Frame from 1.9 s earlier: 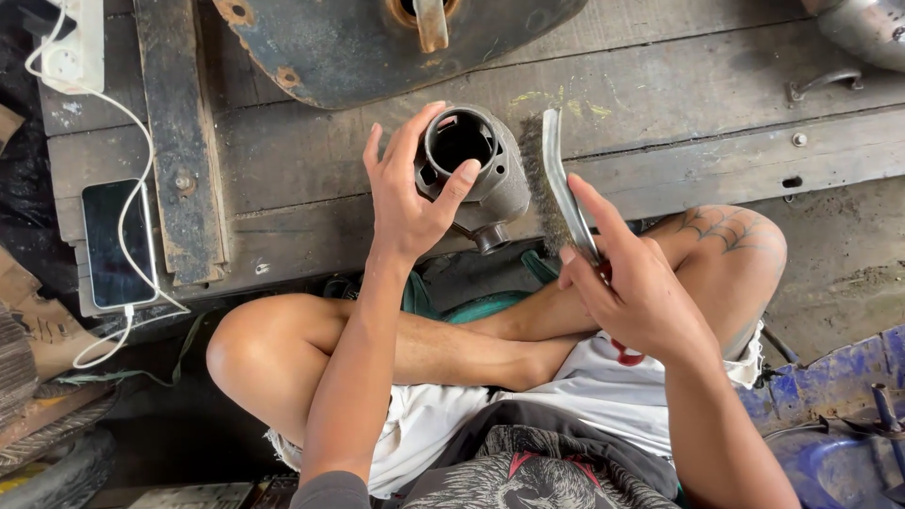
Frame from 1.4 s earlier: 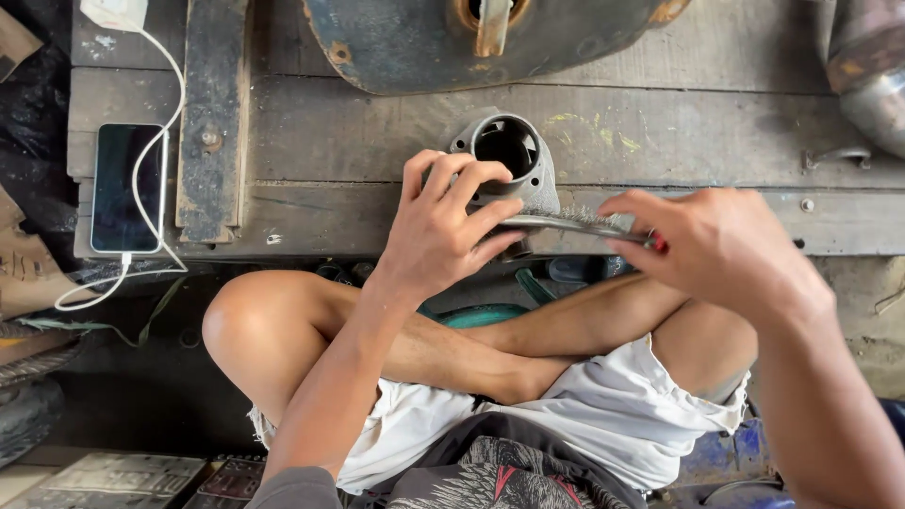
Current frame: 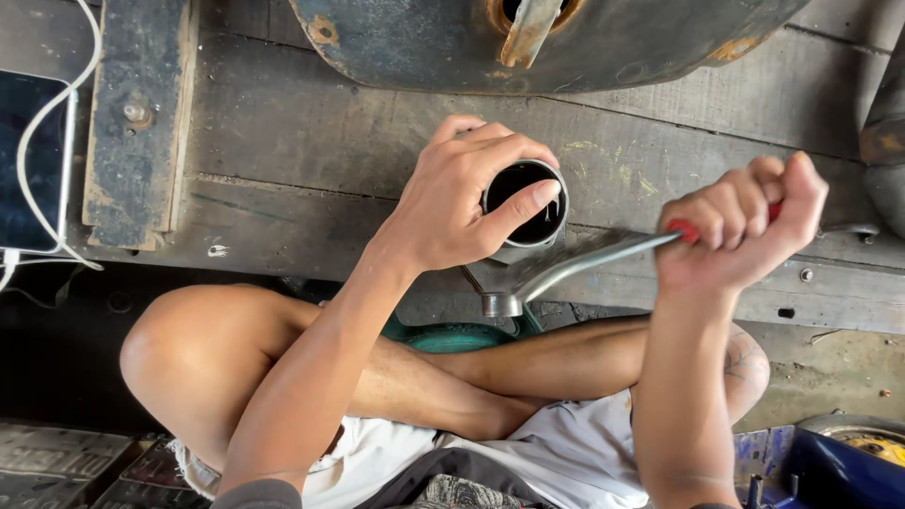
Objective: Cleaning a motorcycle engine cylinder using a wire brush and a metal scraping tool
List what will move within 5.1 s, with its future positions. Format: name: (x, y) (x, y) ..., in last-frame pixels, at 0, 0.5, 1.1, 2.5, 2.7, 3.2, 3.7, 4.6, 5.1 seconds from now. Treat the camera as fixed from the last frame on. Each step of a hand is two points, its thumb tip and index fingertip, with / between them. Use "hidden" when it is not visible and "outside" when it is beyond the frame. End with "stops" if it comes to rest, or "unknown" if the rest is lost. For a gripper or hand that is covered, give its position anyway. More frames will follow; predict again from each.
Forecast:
wire brush with red handle: (622, 250) (594, 271) (611, 264) (617, 306) (608, 358) (582, 346) (594, 354) (572, 331) (626, 322)
left hand: (552, 187)/(552, 176) (565, 189)/(549, 181) (559, 186)/(559, 176) (556, 188)/(554, 176) (552, 187)/(550, 175) (552, 190)/(551, 177) (550, 191)/(549, 178) (551, 191)/(555, 179) (525, 132)/(547, 151)
right hand: (793, 167)/(773, 217) (770, 195)/(742, 227) (784, 197)/(762, 222) (753, 367)/(771, 361) (729, 432)/(745, 453) (658, 446)/(694, 443) (661, 435)/(715, 452) (771, 442)/(689, 455) (805, 461)/(705, 458)

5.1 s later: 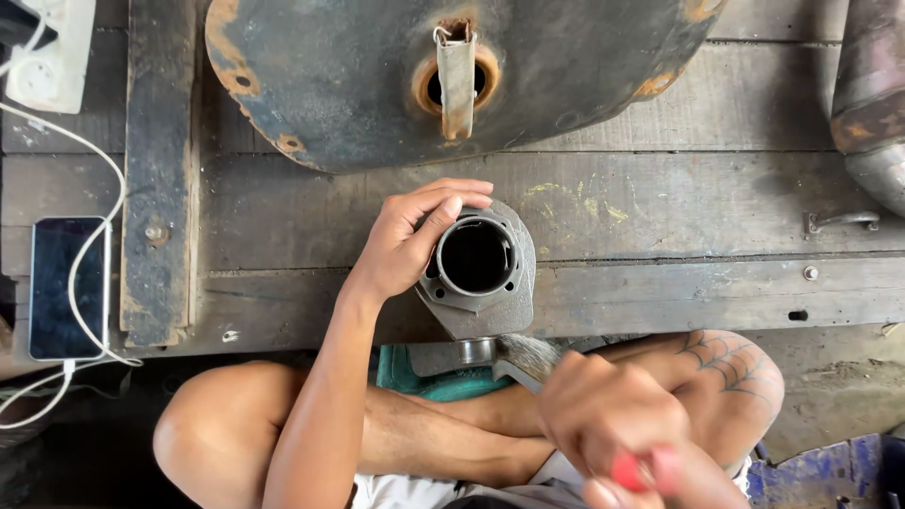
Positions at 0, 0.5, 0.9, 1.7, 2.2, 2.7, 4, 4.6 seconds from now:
wire brush with red handle: (536, 368) (545, 370) (560, 383) (535, 369) (530, 367) (529, 368) (556, 354) (544, 314)
left hand: (458, 202)/(490, 210) (458, 202)/(486, 211) (458, 202)/(485, 211) (457, 198)/(477, 174) (456, 200)/(450, 138) (454, 200)/(457, 152) (505, 243)/(504, 227) (520, 281)/(498, 230)
right hand: (670, 485)/(632, 489) (671, 494)/(641, 484) (718, 507)/(674, 495) (595, 468)/(617, 449) (628, 474)/(624, 470) (651, 473)/(630, 470) (693, 405)/(683, 402) (687, 225)/(665, 253)

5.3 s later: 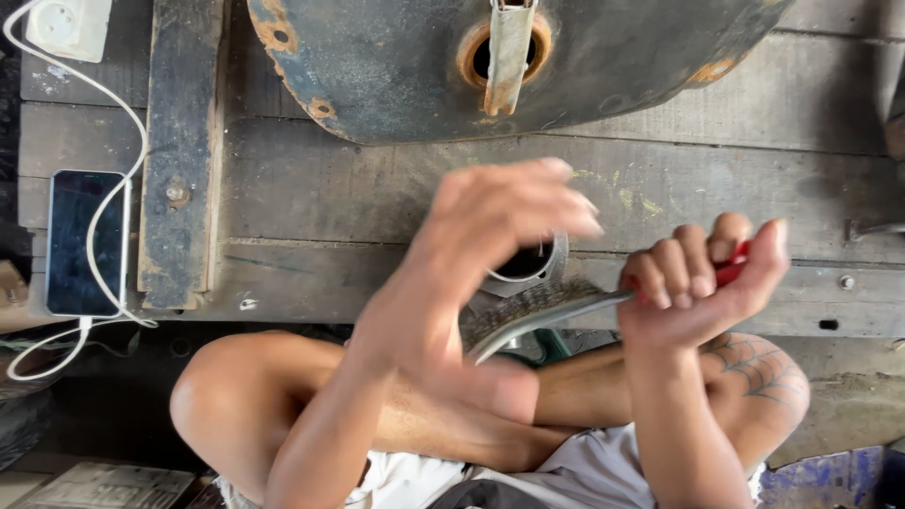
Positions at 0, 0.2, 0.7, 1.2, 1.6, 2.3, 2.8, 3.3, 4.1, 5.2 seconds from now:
wire brush with red handle: (583, 304) (615, 282) (610, 298) (608, 298) (594, 310) (597, 304) (628, 287) (611, 289) (610, 289) (634, 278)
left hand: (520, 381)/(601, 249) (360, 445)/(593, 344) (333, 315)/(471, 240) (510, 228)/(552, 163) (552, 208)/(554, 239) (543, 204)/(544, 238) (543, 206)/(542, 238) (548, 206)/(546, 238) (542, 201)/(547, 237) (539, 200)/(549, 238)
right hand: (782, 224)/(728, 257) (794, 221)/(756, 242) (744, 252)/(746, 289) (805, 240)/(761, 256) (793, 249)/(742, 282) (791, 246)/(739, 273) (824, 230)/(764, 250) (798, 228)/(747, 250) (797, 232)/(746, 255) (813, 227)/(763, 248)

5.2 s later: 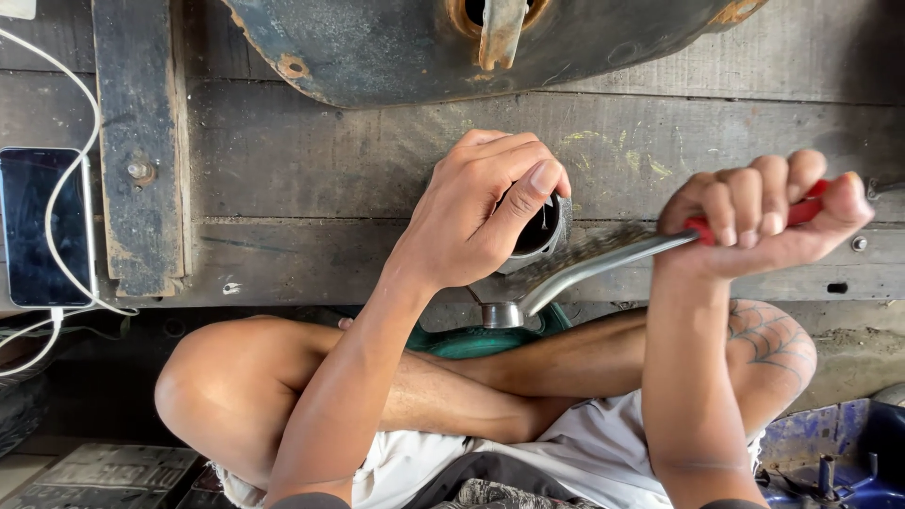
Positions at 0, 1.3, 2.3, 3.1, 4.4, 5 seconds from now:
wire brush with red handle: (643, 249) (610, 263) (630, 257) (623, 258) (659, 262) (613, 280)
right hand: (844, 188)/(787, 213) (810, 196)/(758, 216) (838, 194)/(781, 215) (843, 199)/(778, 217) (871, 217)/(829, 217) (855, 235)/(768, 245)

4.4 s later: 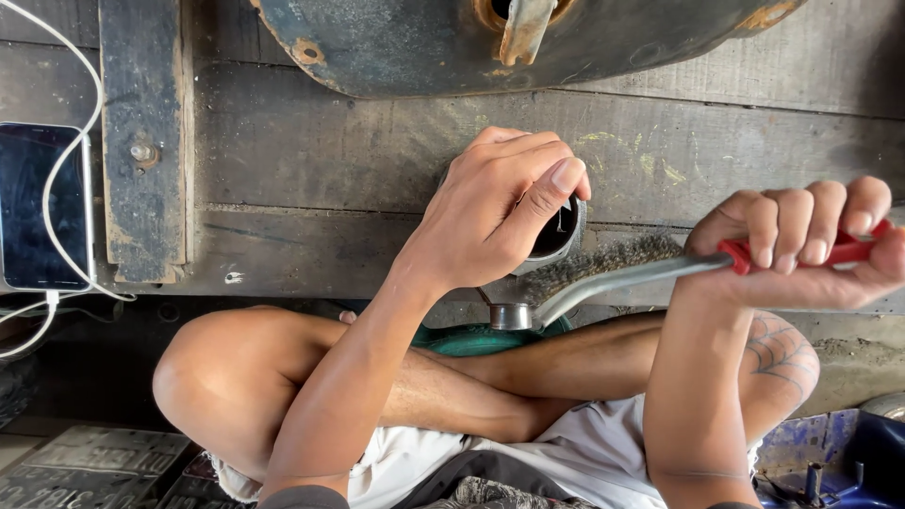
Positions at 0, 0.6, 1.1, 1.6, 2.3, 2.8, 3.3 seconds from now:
wire brush with red handle: (672, 269) (627, 285) (642, 270) (662, 266) (639, 272) (656, 262) (782, 259)
right hand: (893, 233)/(850, 232) (880, 252)/(789, 257) (874, 222)/(797, 236) (899, 228)/(822, 237) (877, 224)/(799, 241) (884, 215)/(809, 230) outside

